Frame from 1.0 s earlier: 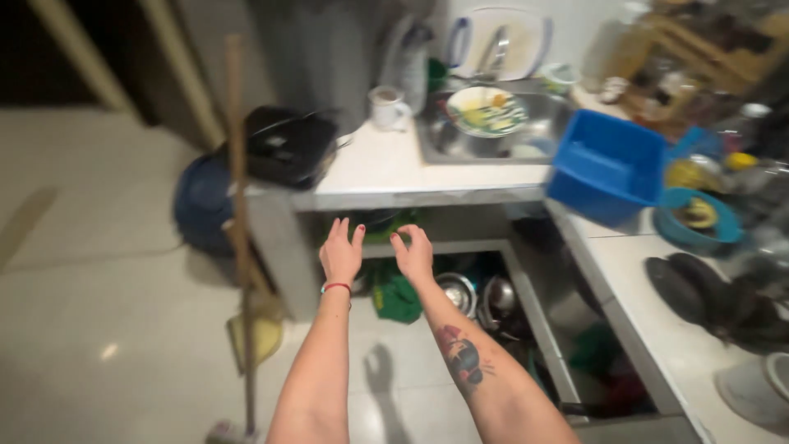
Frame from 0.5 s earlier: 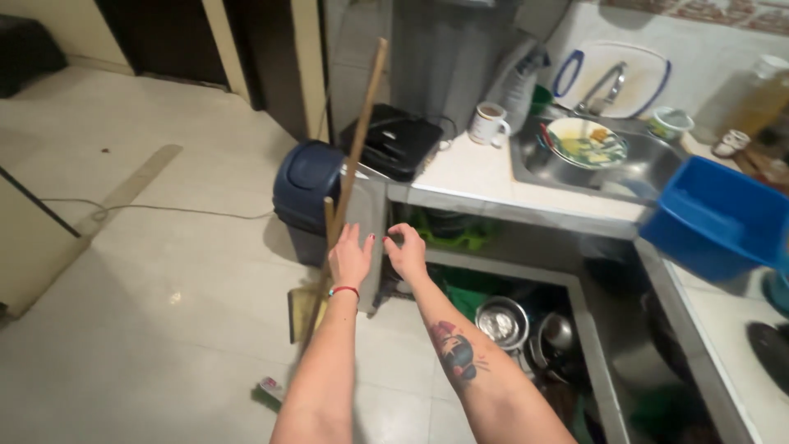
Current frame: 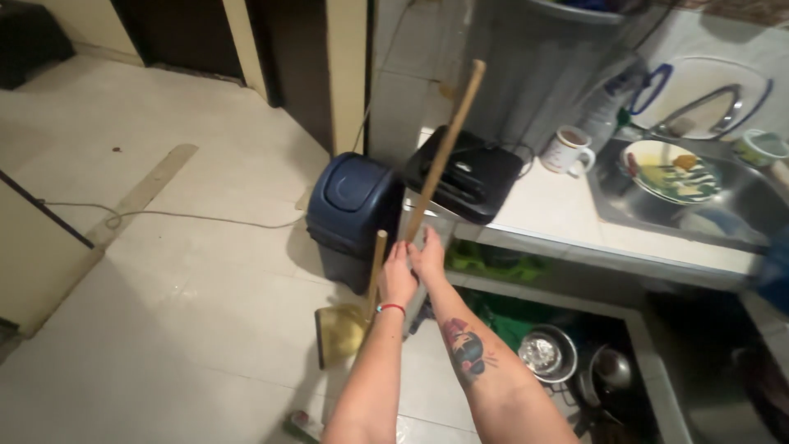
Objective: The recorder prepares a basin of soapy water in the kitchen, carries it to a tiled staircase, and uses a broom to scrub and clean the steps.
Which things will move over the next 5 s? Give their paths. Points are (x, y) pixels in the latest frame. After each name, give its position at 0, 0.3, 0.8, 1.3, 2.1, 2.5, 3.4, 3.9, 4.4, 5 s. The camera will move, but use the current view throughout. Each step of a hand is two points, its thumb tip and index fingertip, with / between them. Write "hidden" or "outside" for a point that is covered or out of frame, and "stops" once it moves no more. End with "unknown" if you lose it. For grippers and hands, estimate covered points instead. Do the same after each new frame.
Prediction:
green broom with wooden handle: (408, 241) (419, 235) (235, 274) outside outside outside outside outside outside outside
left hand: (413, 267)/(405, 240) (395, 266)/(386, 236) (247, 284)/(246, 287) outside/(7, 375) outside outside outside outside outside outside
right hand: (407, 242)/(422, 227) (413, 230)/(423, 216) (224, 271)/(218, 259) outside outside outside outside outside outside outside

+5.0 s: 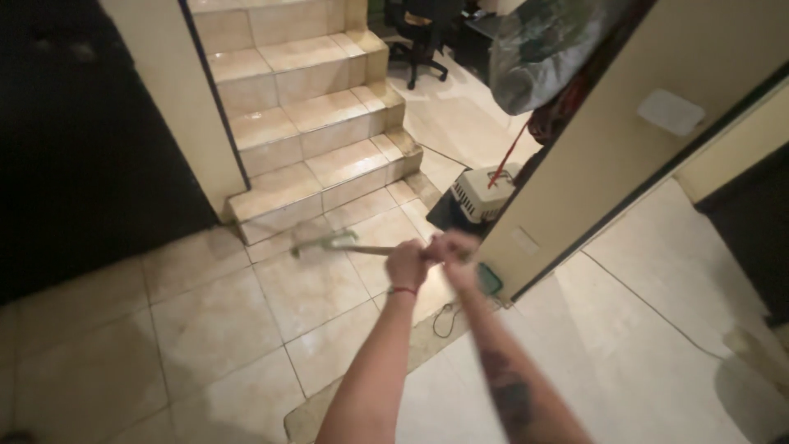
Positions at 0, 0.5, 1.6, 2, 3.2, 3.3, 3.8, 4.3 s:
green broom with wooden handle: (383, 250) (386, 243) (464, 218) (469, 193) (485, 182) (483, 180) (431, 205) (461, 185)
left hand: (428, 251)/(420, 254) (425, 250)/(419, 250) (511, 203)/(510, 208) (515, 195)/(507, 195) (518, 209)/(517, 211) (525, 200)/(523, 204) (482, 212)/(477, 210) (516, 205)/(506, 210)
right hand: (436, 240)/(436, 250) (434, 252)/(433, 255) (545, 160)/(543, 161) (541, 178)/(532, 180) (527, 200)/(525, 199) (528, 196)/(526, 196) (500, 205)/(495, 206) (517, 205)/(513, 203)

